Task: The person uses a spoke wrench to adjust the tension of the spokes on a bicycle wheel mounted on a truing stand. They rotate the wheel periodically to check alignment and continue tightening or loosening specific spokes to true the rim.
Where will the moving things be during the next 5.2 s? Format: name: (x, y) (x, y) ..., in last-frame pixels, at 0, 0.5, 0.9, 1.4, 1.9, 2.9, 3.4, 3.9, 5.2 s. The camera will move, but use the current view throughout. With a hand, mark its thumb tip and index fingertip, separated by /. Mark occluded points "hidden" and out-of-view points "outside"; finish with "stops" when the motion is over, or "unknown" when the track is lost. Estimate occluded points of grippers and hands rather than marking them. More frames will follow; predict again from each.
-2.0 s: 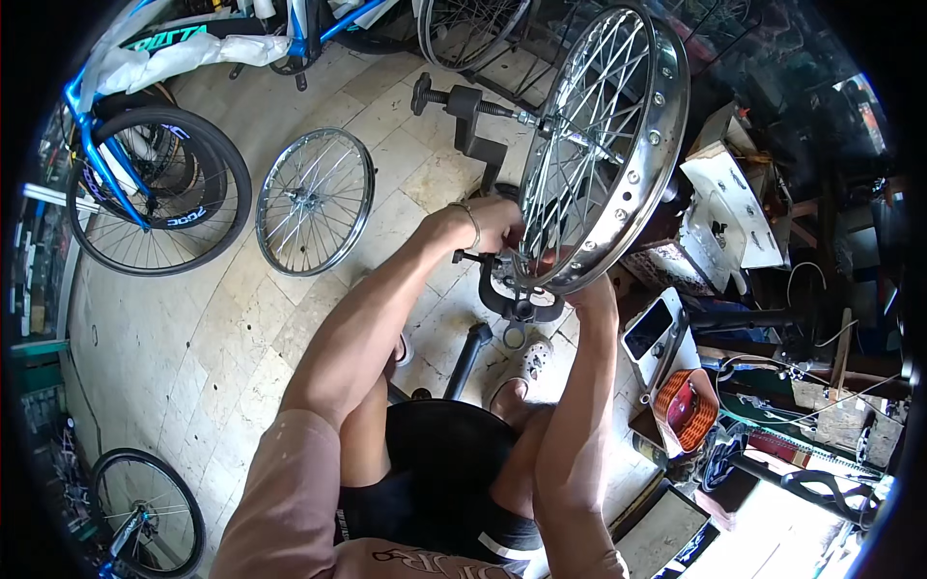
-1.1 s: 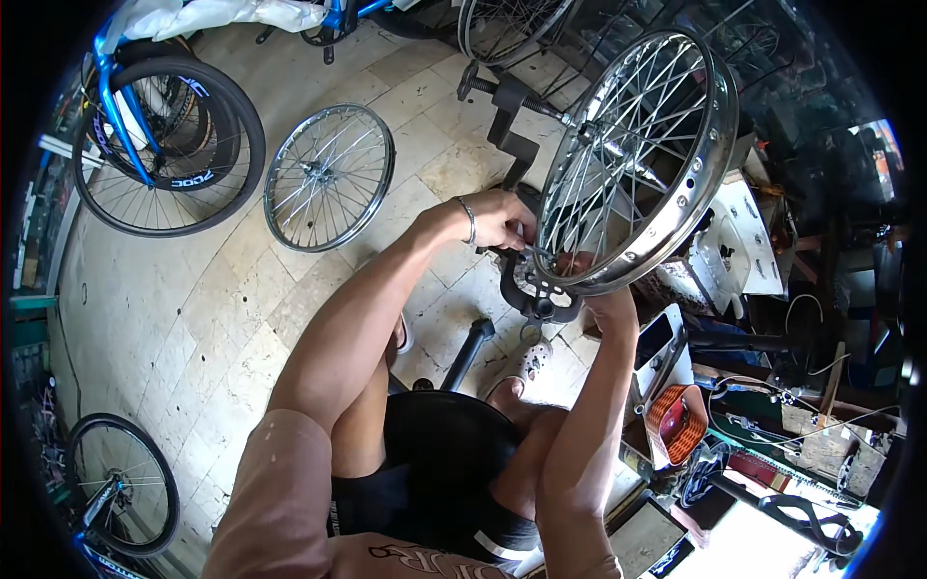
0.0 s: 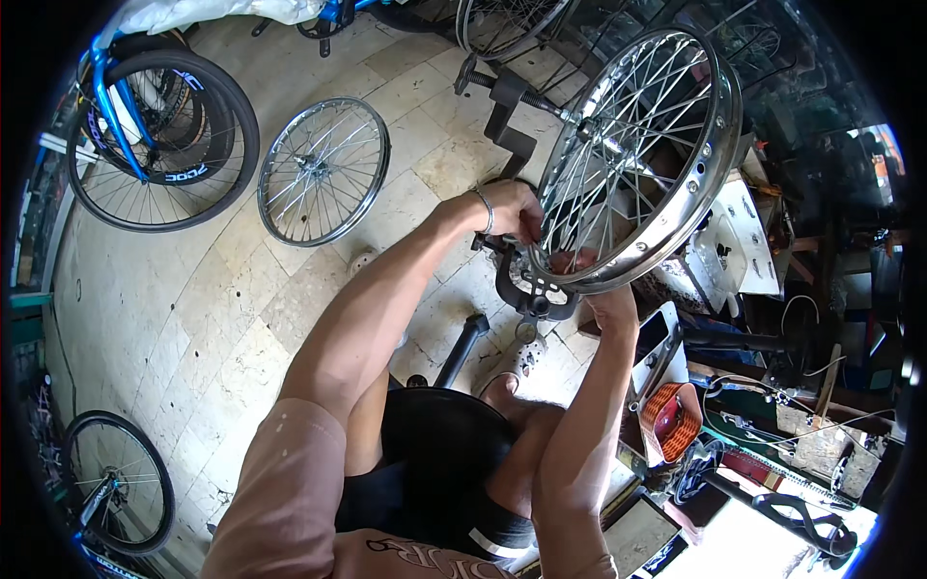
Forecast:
small metal spoke wrench: (533, 243) (533, 187) (542, 148) (476, 189) (460, 205) (473, 164) (476, 175) (484, 193) (502, 205)
left hand: (525, 240)/(536, 238) (505, 192)/(511, 192) (528, 162)/(524, 159) (476, 209)/(476, 208) (465, 221)/(465, 220) (479, 180)/(480, 177) (480, 196)/(478, 193) (478, 194)/(484, 192) (515, 229)/(492, 233)
right hand: (565, 272)/(564, 254) (596, 252)/(589, 239) (680, 246)/(663, 244) (635, 233)/(601, 224) (645, 296)/(606, 270) (645, 267)/(613, 247) (664, 263)/(634, 229) (645, 253)/(610, 231) (586, 270)/(580, 262)

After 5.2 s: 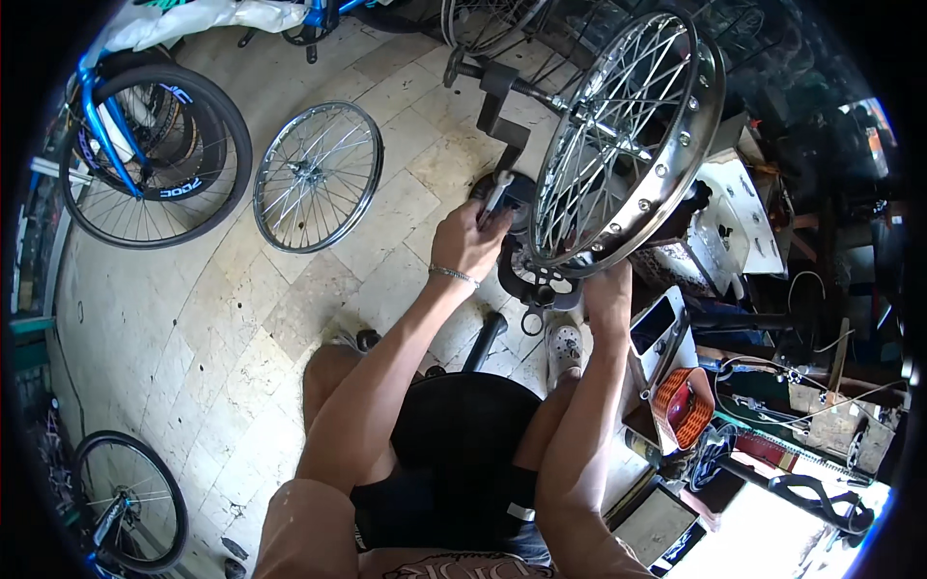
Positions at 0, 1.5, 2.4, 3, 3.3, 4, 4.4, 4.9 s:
small metal spoke wrench: (495, 194) (496, 283) (501, 302) (499, 294) (501, 295) (506, 298) (508, 296) (508, 304)
left hand: (511, 217)/(488, 224) (526, 299)/(525, 302) (529, 304)/(534, 316) (519, 299)/(525, 305) (521, 300)/(527, 302) (525, 305)/(534, 310) (526, 303)/(535, 312) (529, 314)/(538, 321)
right hand: (587, 255)/(580, 247) (539, 301)/(546, 275) (534, 301)/(547, 272) (559, 290)/(550, 292) (556, 292)/(548, 287) (574, 290)/(551, 293) (629, 295)/(626, 292) (575, 264)/(584, 245)

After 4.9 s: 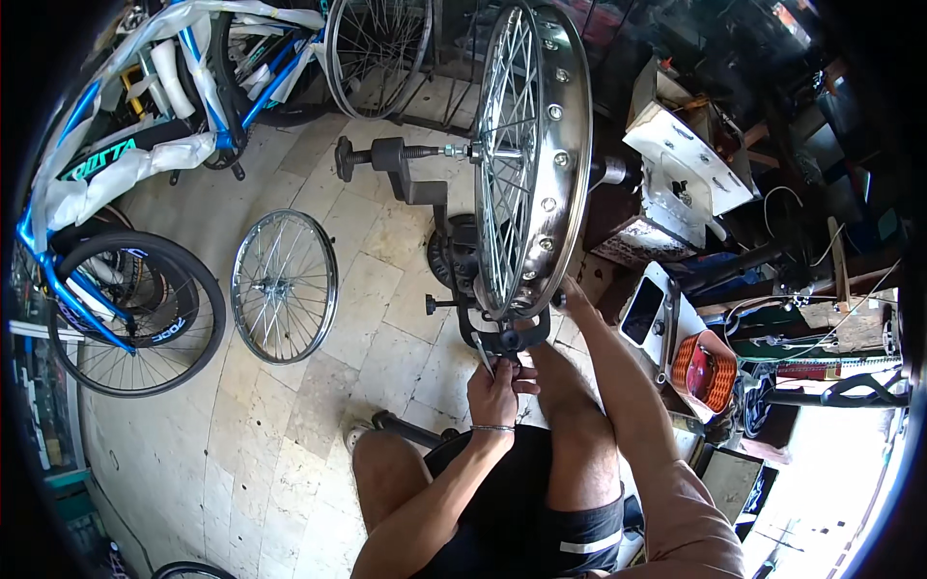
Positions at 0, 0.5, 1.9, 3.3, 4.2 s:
right hand: (542, 286)/(543, 264) (531, 285)/(530, 268) (529, 293)/(523, 295) (523, 299)/(522, 302) (545, 269)/(536, 263)

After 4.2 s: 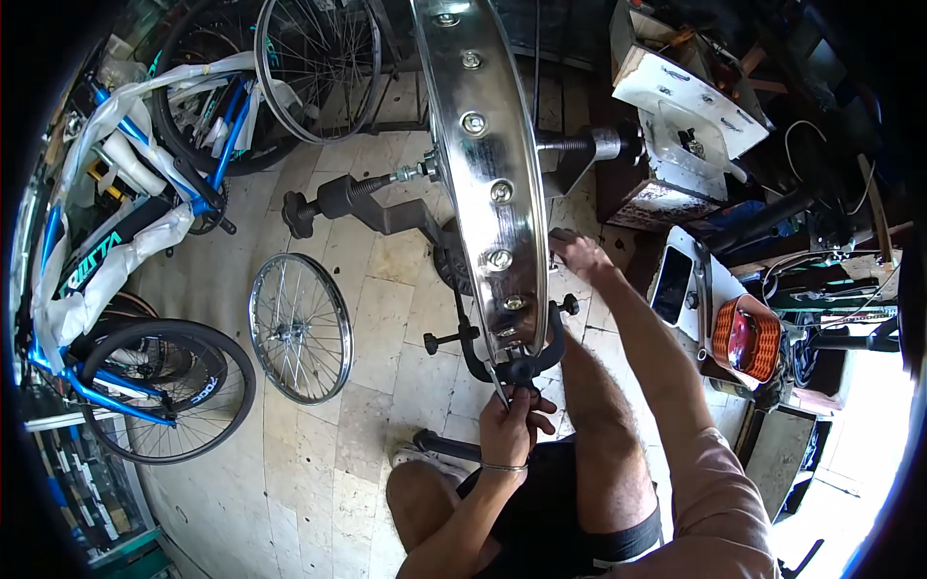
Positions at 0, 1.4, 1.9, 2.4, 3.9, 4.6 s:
chrome spoked bicycle wheel: (490, 166) (490, 166) (490, 166) (494, 163) (508, 159) (422, 291)
small metal spoke wrench: (498, 388) (502, 384) (502, 369) (534, 352) (428, 330) (417, 291)
left hand: (523, 387)/(534, 396) (526, 385)/(535, 391) (520, 376)/(531, 381) (535, 386)/(528, 379) (444, 346)/(455, 341) (433, 305)/(451, 307)
right hand: (563, 256)/(552, 251) (550, 266)/(539, 246) (546, 292)/(547, 261) (560, 252)/(564, 224) (604, 219)/(606, 222) (526, 287)/(520, 284)

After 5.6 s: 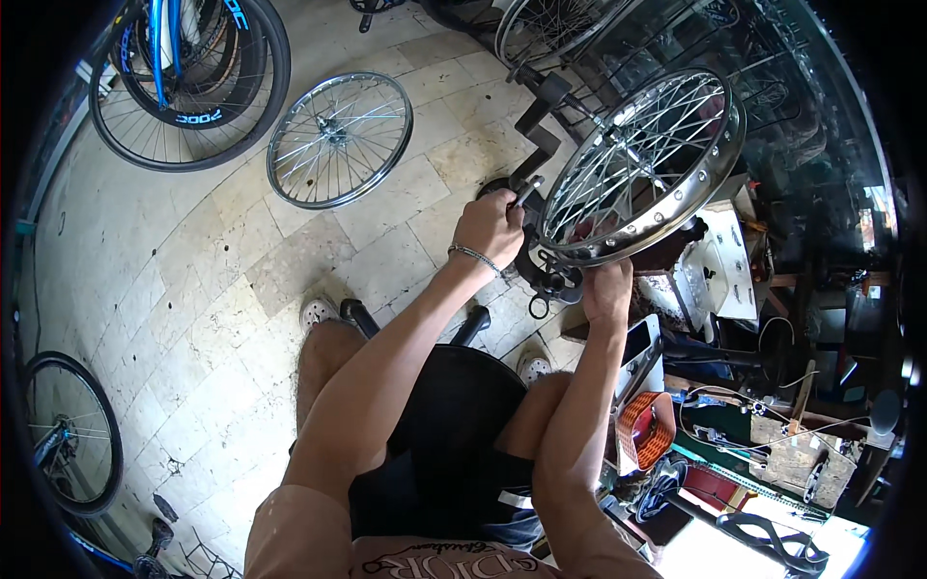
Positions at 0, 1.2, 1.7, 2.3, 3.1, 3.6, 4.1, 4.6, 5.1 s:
small metal spoke wrench: (524, 194) (527, 193) (507, 181) (542, 217) (539, 229) (542, 239) (540, 217) (541, 222) (541, 226)
left hand: (518, 207)/(512, 208) (519, 203)/(514, 201) (495, 194)/(490, 192) (530, 217)/(541, 219) (535, 236)/(541, 231) (542, 242)/(542, 235) (549, 233)/(539, 219) (538, 243)/(535, 241) (527, 218)/(538, 218)
right hand: (602, 238)/(590, 227) (631, 233)/(617, 224) (622, 220)/(599, 214) (575, 257)/(577, 246) (571, 257)/(575, 256) (572, 255)/(576, 252) (576, 255)/(579, 251) (577, 261)/(575, 250) (573, 248)/(573, 237)

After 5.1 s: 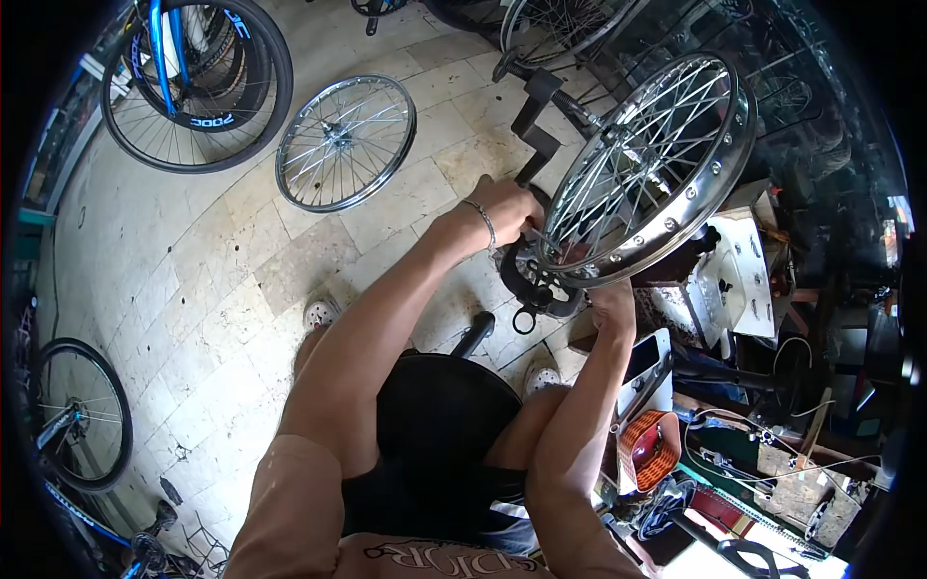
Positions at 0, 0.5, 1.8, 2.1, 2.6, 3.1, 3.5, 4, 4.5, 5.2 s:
chrome spoked bicycle wheel: (647, 168) (659, 177) (652, 175) (644, 177) (656, 176) (649, 177) (652, 177) (646, 172) (659, 180) (668, 196)
small metal spoke wrench: (536, 234) hidden (559, 237) (553, 237) (555, 241) (558, 246) (554, 251) (534, 235) (546, 247) (553, 261)
left hand: (520, 226)/(532, 226) (533, 248)/(537, 248) (539, 226)/(544, 227) (542, 227)/(555, 228) (547, 234)/(549, 235) (545, 234)/(557, 234) (544, 239)/(543, 237) (526, 237)/(528, 228) (534, 247)/(541, 240) (545, 257)/(555, 255)
right hand: (571, 258)/(572, 246) (568, 272)/(574, 259) (572, 265)/(577, 248) (571, 266)/(577, 253) (568, 267)/(573, 249) (570, 270)/(577, 257) (567, 270)/(571, 258) (576, 270)/(575, 256) (578, 271)/(577, 255) (571, 269)/(565, 267)

